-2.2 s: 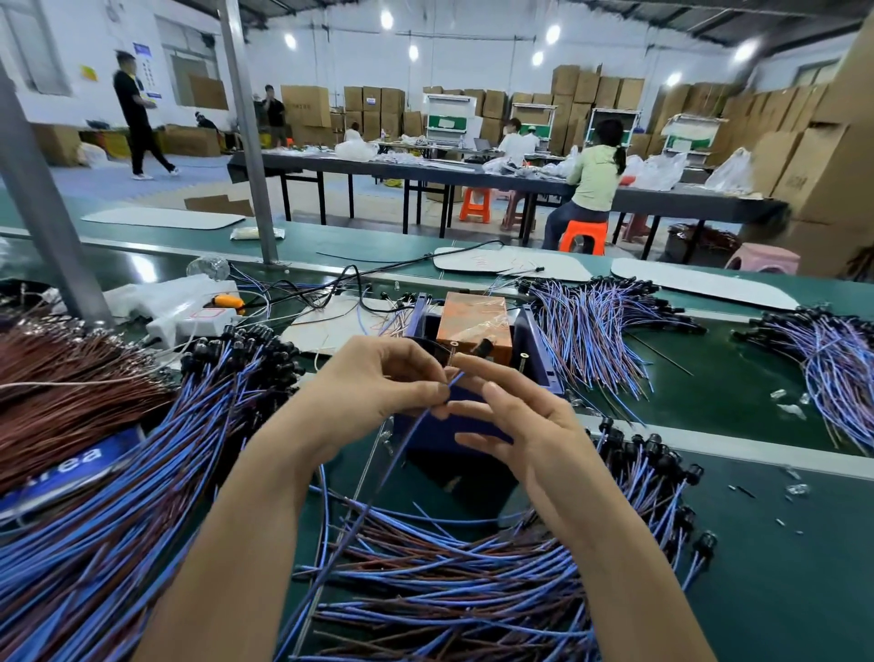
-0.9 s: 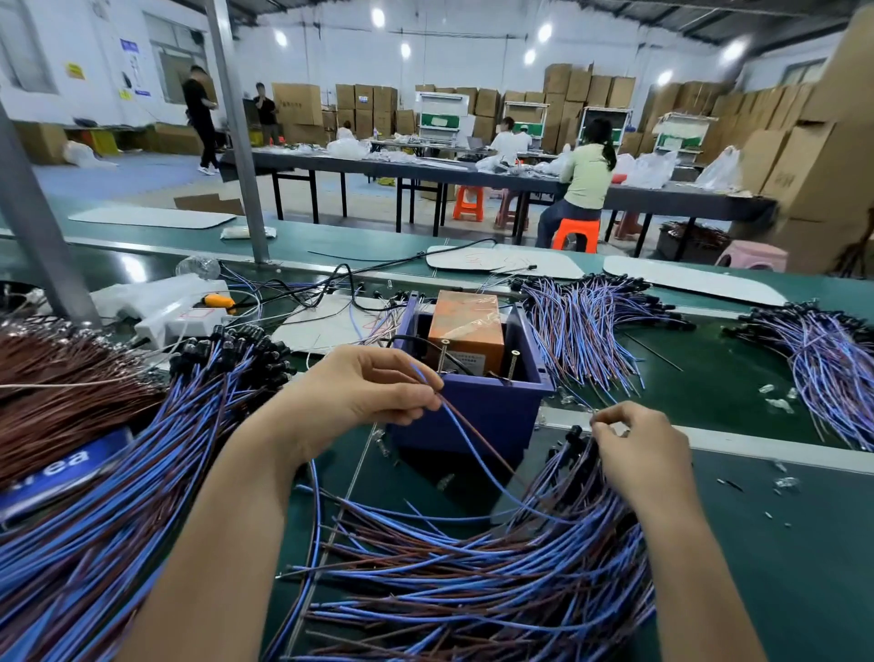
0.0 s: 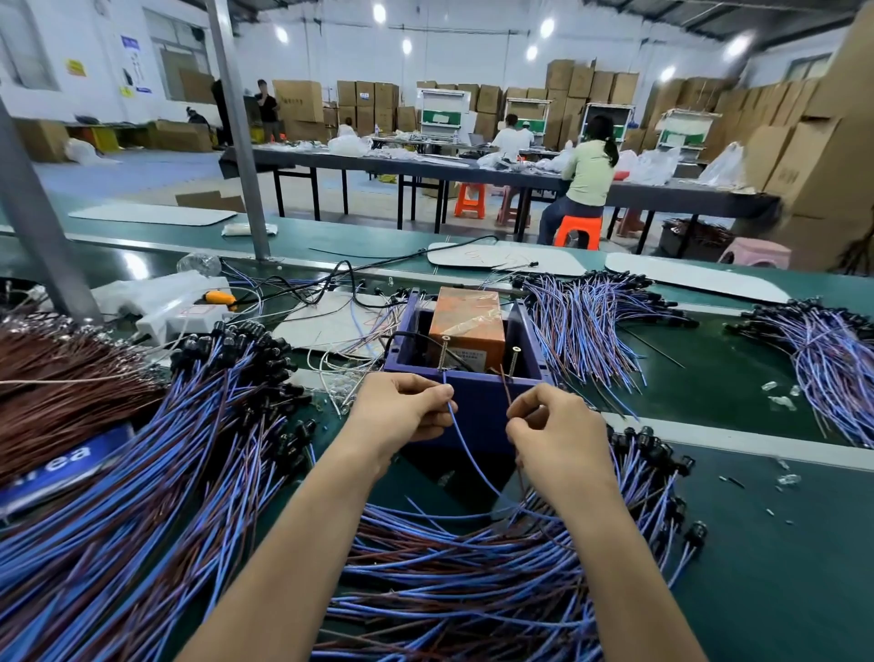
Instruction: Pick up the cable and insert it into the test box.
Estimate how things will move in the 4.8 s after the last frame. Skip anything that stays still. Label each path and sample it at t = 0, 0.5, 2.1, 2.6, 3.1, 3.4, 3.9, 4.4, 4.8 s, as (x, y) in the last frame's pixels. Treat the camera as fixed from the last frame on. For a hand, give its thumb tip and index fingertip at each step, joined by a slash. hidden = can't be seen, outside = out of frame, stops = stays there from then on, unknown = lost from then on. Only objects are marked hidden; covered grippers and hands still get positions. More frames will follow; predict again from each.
blue and brown cable with black socket: hidden hidden hidden hidden hidden (428, 418) (566, 414) (543, 449) (552, 433)

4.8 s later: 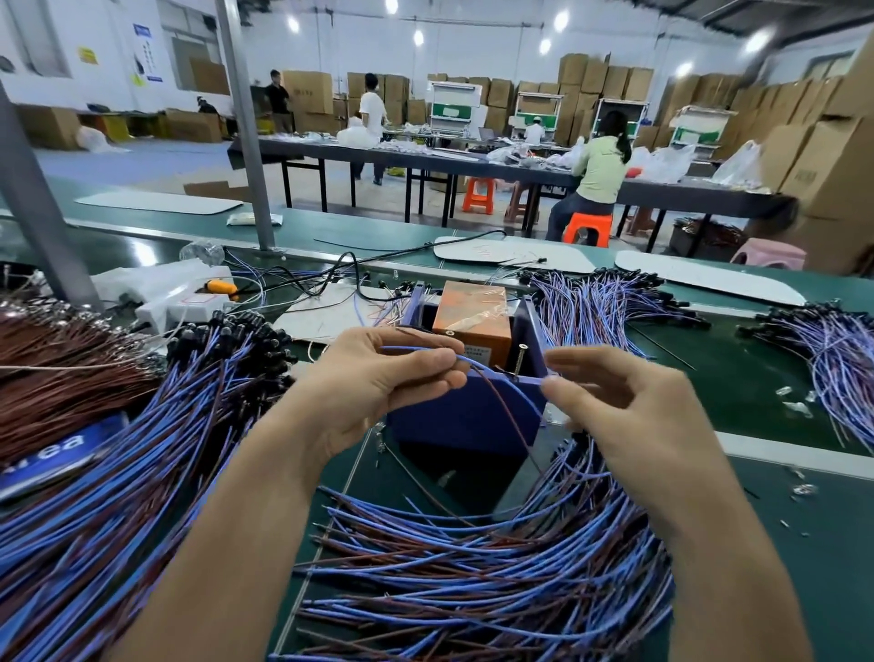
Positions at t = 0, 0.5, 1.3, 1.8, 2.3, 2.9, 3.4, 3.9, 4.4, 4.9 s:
blue and brown cable with black socket: (560, 437) (518, 501) (510, 509) (504, 507) hidden hidden hidden hidden hidden hidden
blue and brown cable with black socket: hidden hidden hidden hidden hidden (361, 415) (518, 408) (508, 489) (519, 486) (520, 510)
left hand: (449, 360)/(464, 351) (465, 366)/(467, 389) (451, 392)/(467, 425) (470, 396)/(490, 410) (295, 423)/(332, 412) (434, 331)/(433, 310) (454, 396)/(465, 411) (432, 394)/(437, 387) (482, 372)/(484, 362) (449, 379)/(457, 385)
right hand: (533, 383)/(533, 354) (531, 385)/(523, 411) (529, 407)/(516, 437) (485, 407)/(473, 431) (441, 462)/(439, 471) (420, 391)/(388, 386) (656, 374)/(677, 367) (587, 426)/(580, 416) (470, 400)/(466, 392) (528, 421)/(523, 421)

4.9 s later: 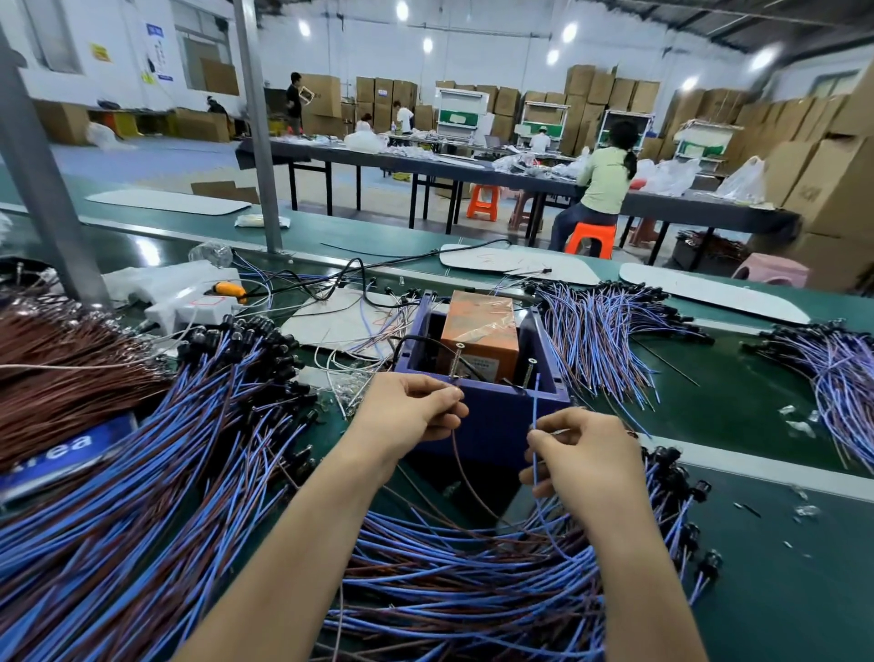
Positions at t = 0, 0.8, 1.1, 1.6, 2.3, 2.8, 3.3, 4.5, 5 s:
blue and brown cable with black socket: hidden hidden hidden hidden hidden (293, 471) (401, 478) (510, 527) (501, 537)
left hand: (457, 391)/(465, 397) (454, 389)/(459, 400) (454, 389)/(459, 399) (468, 363)/(478, 369) (306, 433)/(337, 428) (358, 366)/(364, 358) (474, 384)/(480, 363) (485, 388)/(479, 381) (479, 398)/(485, 412)
right hand: (535, 435)/(530, 436) (528, 448)/(519, 446) (527, 445)/(519, 444) (466, 455)/(468, 464) (460, 469)/(449, 462) (459, 444)/(439, 445) (510, 376)/(485, 359) (492, 414)/(488, 409) (511, 422)/(505, 428)

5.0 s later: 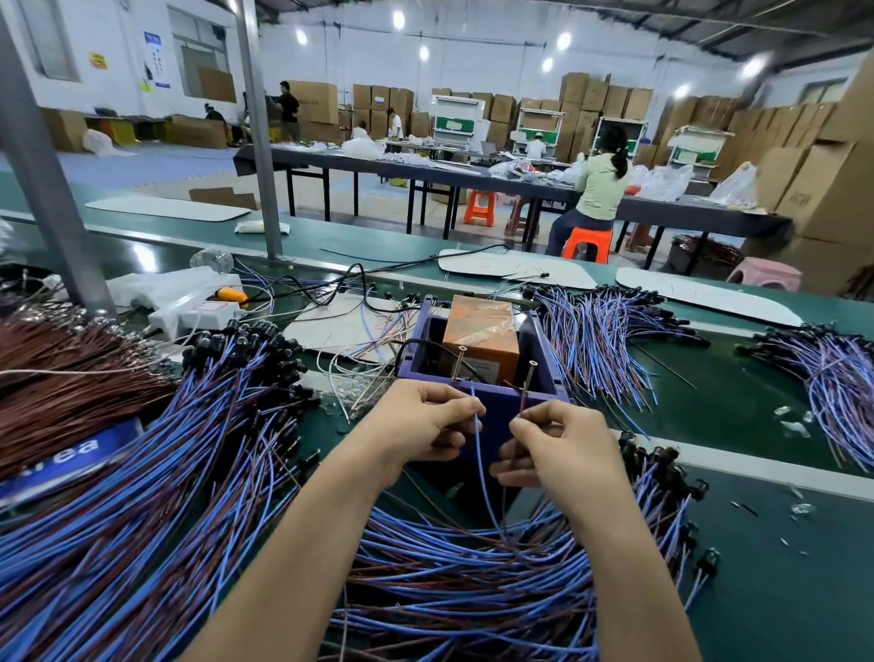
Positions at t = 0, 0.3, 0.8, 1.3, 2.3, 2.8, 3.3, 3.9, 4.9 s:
blue and brown cable with black socket: hidden hidden hidden hidden (409, 484) (543, 457) (551, 503) (551, 524) (525, 520)
left hand: (482, 399)/(487, 413) (461, 392)/(469, 410) (460, 392)/(468, 410) (325, 415)/(327, 414) (504, 379)/(508, 371) (441, 439)/(442, 448) (476, 399)/(480, 393) (484, 382)/(499, 393) (458, 388)/(472, 406)
right hand: (513, 423)/(507, 428) (520, 427)/(513, 430) (517, 424)/(512, 429) (467, 443)/(440, 461) (470, 432)/(441, 428) (659, 440)/(665, 415) (581, 400)/(580, 407) (518, 410)/(516, 407) (530, 432)/(524, 429)

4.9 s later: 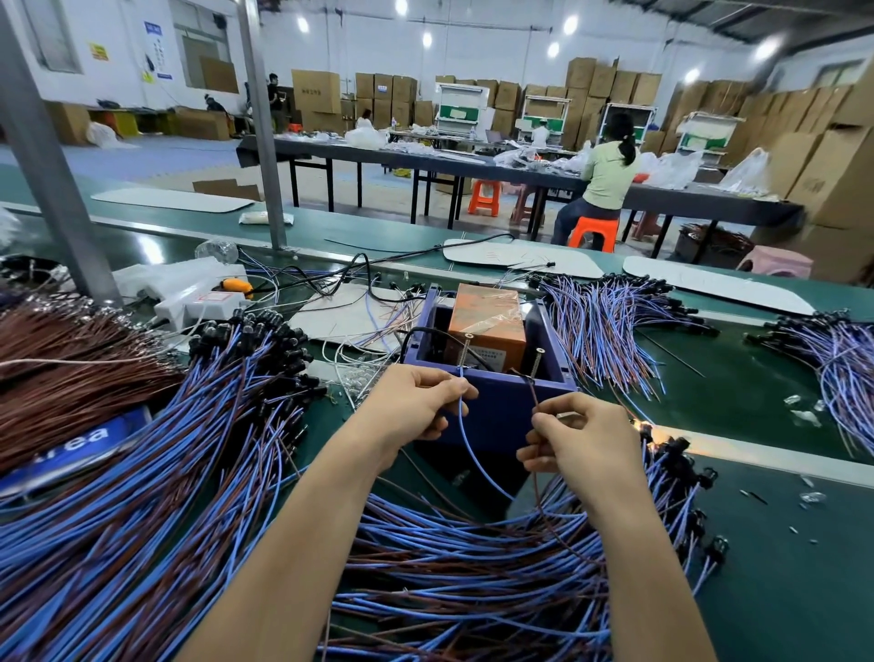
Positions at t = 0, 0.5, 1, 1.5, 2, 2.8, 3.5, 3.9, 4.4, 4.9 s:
blue and brown cable with black socket: (533, 508) (533, 508) (530, 507) (501, 519) hidden hidden hidden hidden hidden hidden
blue and brown cable with black socket: hidden hidden hidden hidden (268, 507) (540, 415) (542, 474) (535, 500) (527, 517) (524, 513)
left hand: (465, 376)/(479, 394) (460, 377)/(473, 393) (472, 377)/(481, 390) (341, 445)/(344, 433) (355, 433)/(373, 418) (421, 415)/(426, 426) (470, 382)/(475, 378) (495, 377)/(498, 383) (470, 383)/(483, 395) (464, 381)/(476, 393)
right hand: (537, 420)/(531, 417) (543, 419)/(535, 416) (519, 418)/(510, 418) (451, 474)/(445, 495) (448, 475)/(433, 488) (657, 390)/(674, 374) (512, 390)/(518, 392) (488, 408)/(490, 405) (528, 433)/(519, 425) (535, 417)/(527, 418)

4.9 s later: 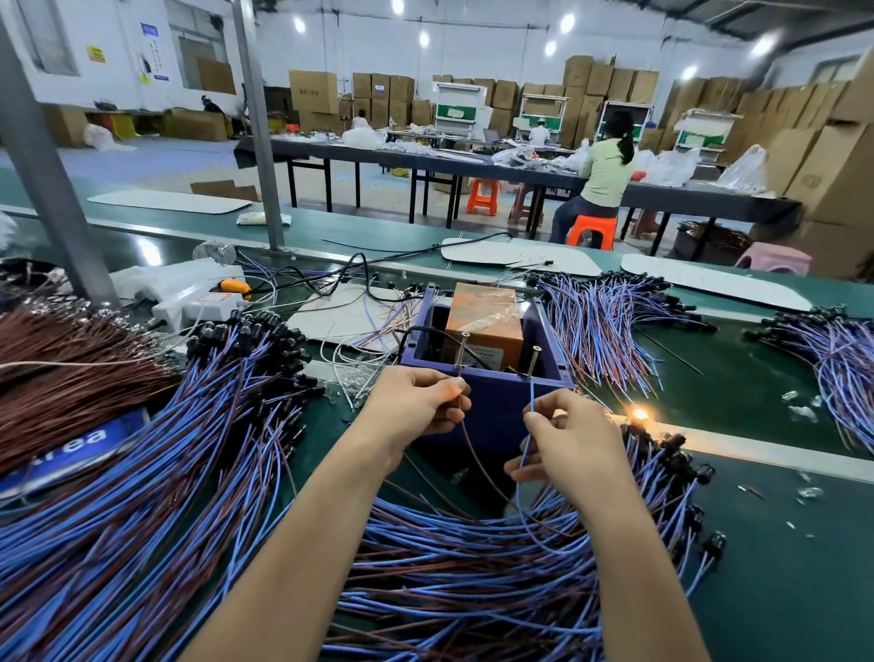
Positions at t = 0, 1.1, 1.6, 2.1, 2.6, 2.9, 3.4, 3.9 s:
blue and brown cable with black socket: hidden hidden (389, 462) (579, 485) (577, 455) (547, 507) (589, 500) (586, 473)
left hand: (461, 380)/(472, 391) (335, 474)/(349, 438) (493, 352)/(499, 311) (503, 421)/(513, 418) (505, 450)/(513, 465) (424, 412)/(420, 417) (522, 427)/(525, 404) (570, 474)/(585, 435)
right hand: (532, 415)/(523, 416) (473, 442)/(443, 450) (449, 389)/(427, 398) (661, 380)/(677, 369) (657, 401)/(661, 385) (663, 427)/(652, 402) (610, 384)/(613, 354) (666, 382)/(701, 369)

